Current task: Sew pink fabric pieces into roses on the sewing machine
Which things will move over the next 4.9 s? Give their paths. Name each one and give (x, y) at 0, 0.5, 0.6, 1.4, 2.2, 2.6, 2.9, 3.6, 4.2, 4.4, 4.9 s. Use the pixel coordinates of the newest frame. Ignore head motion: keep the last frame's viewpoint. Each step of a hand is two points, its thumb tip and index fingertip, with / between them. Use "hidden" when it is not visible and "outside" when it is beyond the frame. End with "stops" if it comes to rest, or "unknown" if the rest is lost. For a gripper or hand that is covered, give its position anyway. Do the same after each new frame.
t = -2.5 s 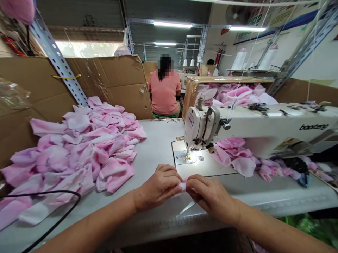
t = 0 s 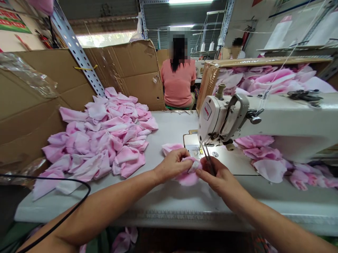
rounded pink fabric petal: (189, 173) (194, 175) (195, 172) (194, 164) (199, 162) (198, 161) (199, 159) (199, 158) (198, 160) stops
metal tweezers: (208, 160) (209, 163) (208, 165) (204, 180) (204, 182) (210, 179) (219, 173) (218, 175) (215, 180) (217, 179) (213, 184)
left hand: (194, 161)/(189, 164) (193, 163)/(193, 162) (194, 164)/(195, 161) (201, 157)/(200, 153) (196, 161)/(194, 166) (194, 164)/(197, 167) (196, 160)/(197, 163) (198, 161)/(199, 165) (199, 163)/(198, 166) (198, 163)/(198, 166) (197, 164)/(195, 168)
right hand: (196, 168)/(200, 165) (198, 172)/(198, 171) (203, 175)/(198, 175) (210, 170)/(201, 166) (207, 172)/(199, 167) (215, 172)/(203, 168) (221, 163)/(207, 159) (221, 168)/(205, 159) (217, 169)/(202, 162) (219, 168)/(203, 160) (218, 175)/(200, 166)

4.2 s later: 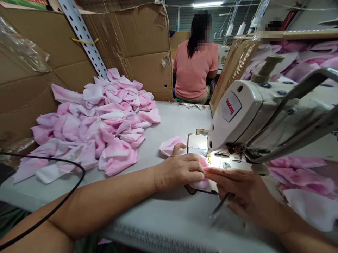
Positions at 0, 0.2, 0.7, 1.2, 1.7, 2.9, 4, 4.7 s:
small folded pink fabric piece: (171, 146) (171, 146) (171, 146) (171, 146) (171, 146) (171, 146) (173, 156) (192, 157)
rounded pink fabric petal: (202, 174) (202, 175) (201, 175) (199, 176) (200, 176) (199, 179) (195, 180) (196, 178)
metal tweezers: (221, 204) (225, 205) (217, 209) (214, 205) (221, 201) (214, 206) stops
left hand: (203, 177)/(201, 179) (202, 176)/(200, 179) (200, 176)/(195, 181) (200, 179)/(196, 182) (200, 175)/(197, 180) (196, 183)/(202, 177) (173, 151)/(172, 143) (180, 161)/(190, 155)
right hand: (226, 189)/(207, 175) (229, 189)/(209, 173) (226, 196)/(203, 180) (221, 192)/(202, 180) (220, 185)/(206, 178) (216, 190)/(201, 181) stops

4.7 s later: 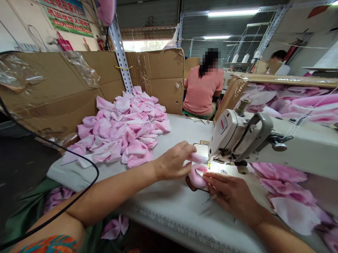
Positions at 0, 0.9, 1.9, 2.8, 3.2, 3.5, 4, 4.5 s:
small folded pink fabric piece: (196, 158) (201, 160) (201, 161) (203, 163) (203, 162) (204, 160) (203, 160) (200, 158)
rounded pink fabric petal: (198, 176) (203, 176) (202, 178) (202, 179) (203, 178) (204, 178) (203, 179) (206, 177)
metal tweezers: (210, 199) (209, 197) (210, 197) (210, 200) (210, 201) (210, 202) (210, 202) (220, 171)
left hand: (187, 160)/(195, 156) (200, 173)/(206, 172) (204, 175)/(207, 174) (206, 178)/(207, 175) (208, 178)/(208, 175) (208, 176)/(211, 174) (208, 176)/(209, 176) (206, 172)/(210, 177)
right hand: (212, 186)/(202, 179) (216, 186)/(205, 177) (214, 186)/(207, 181) (214, 185)/(211, 186) (215, 188)/(210, 188) (215, 188)/(212, 190) (215, 188)/(212, 190) (233, 170)/(233, 178)

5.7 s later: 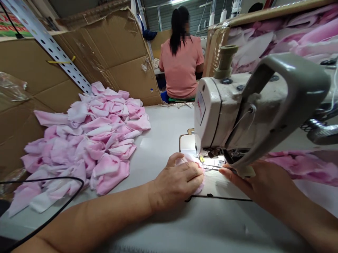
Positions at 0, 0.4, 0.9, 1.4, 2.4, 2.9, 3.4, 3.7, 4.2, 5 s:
small folded pink fabric piece: (189, 160) (188, 160) (188, 159) (189, 159) (188, 159) (188, 159) (189, 158) (189, 158) (186, 155) (185, 153)
rounded pink fabric petal: (200, 186) (199, 186) (199, 185) (199, 185) (199, 186) (200, 187) (201, 186) (200, 186) (200, 181) (199, 178)
left hand: (201, 181)/(205, 182) (199, 179)/(203, 180) (199, 180)/(205, 182) (200, 181)/(207, 183) (198, 180)/(205, 180) (198, 179)/(205, 179) (198, 179)/(206, 179) (199, 179)/(206, 177) (203, 175)/(204, 175) (197, 171)/(202, 171)
right hand: (227, 171)/(227, 170) (227, 171)/(231, 172) (228, 170)/(233, 173) (233, 167)/(237, 174) (235, 161)/(242, 169) (226, 165)/(232, 170) unknown

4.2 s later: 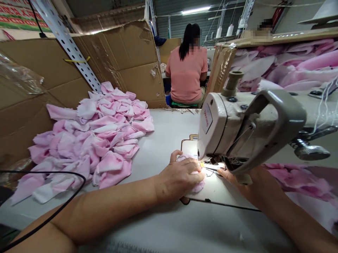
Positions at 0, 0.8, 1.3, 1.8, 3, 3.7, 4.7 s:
small folded pink fabric piece: (187, 159) (187, 157) (187, 156) (186, 157) (198, 166) (197, 164) (187, 156)
left hand: (203, 179)/(203, 179) (197, 175)/(202, 175) (196, 173)/(201, 175) (199, 174)/(200, 177) (193, 170)/(198, 175) (195, 170)/(200, 174) (201, 177)/(204, 178)
right hand: (223, 169)/(224, 168) (237, 172)/(236, 176) unknown

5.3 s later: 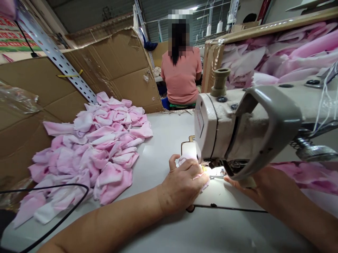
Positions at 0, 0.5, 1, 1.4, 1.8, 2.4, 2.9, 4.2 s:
small folded pink fabric piece: (184, 162) (185, 158) (188, 154) stops
metal tweezers: (218, 176) (216, 175) (213, 182) (212, 184) (213, 182) (213, 177) stops
left hand: (202, 181)/(206, 184) (200, 176)/(205, 180) (201, 176)/(203, 180) (201, 178)/(208, 180) (198, 177)/(202, 182) (197, 173)/(203, 177) stops
right hand: (231, 178)/(231, 176) (231, 176)/(238, 184) (224, 182)/(234, 191) (222, 183)/(236, 194) (223, 182)/(233, 192) (223, 178)/(226, 183) (223, 178)/(227, 183) (223, 177)/(228, 184)

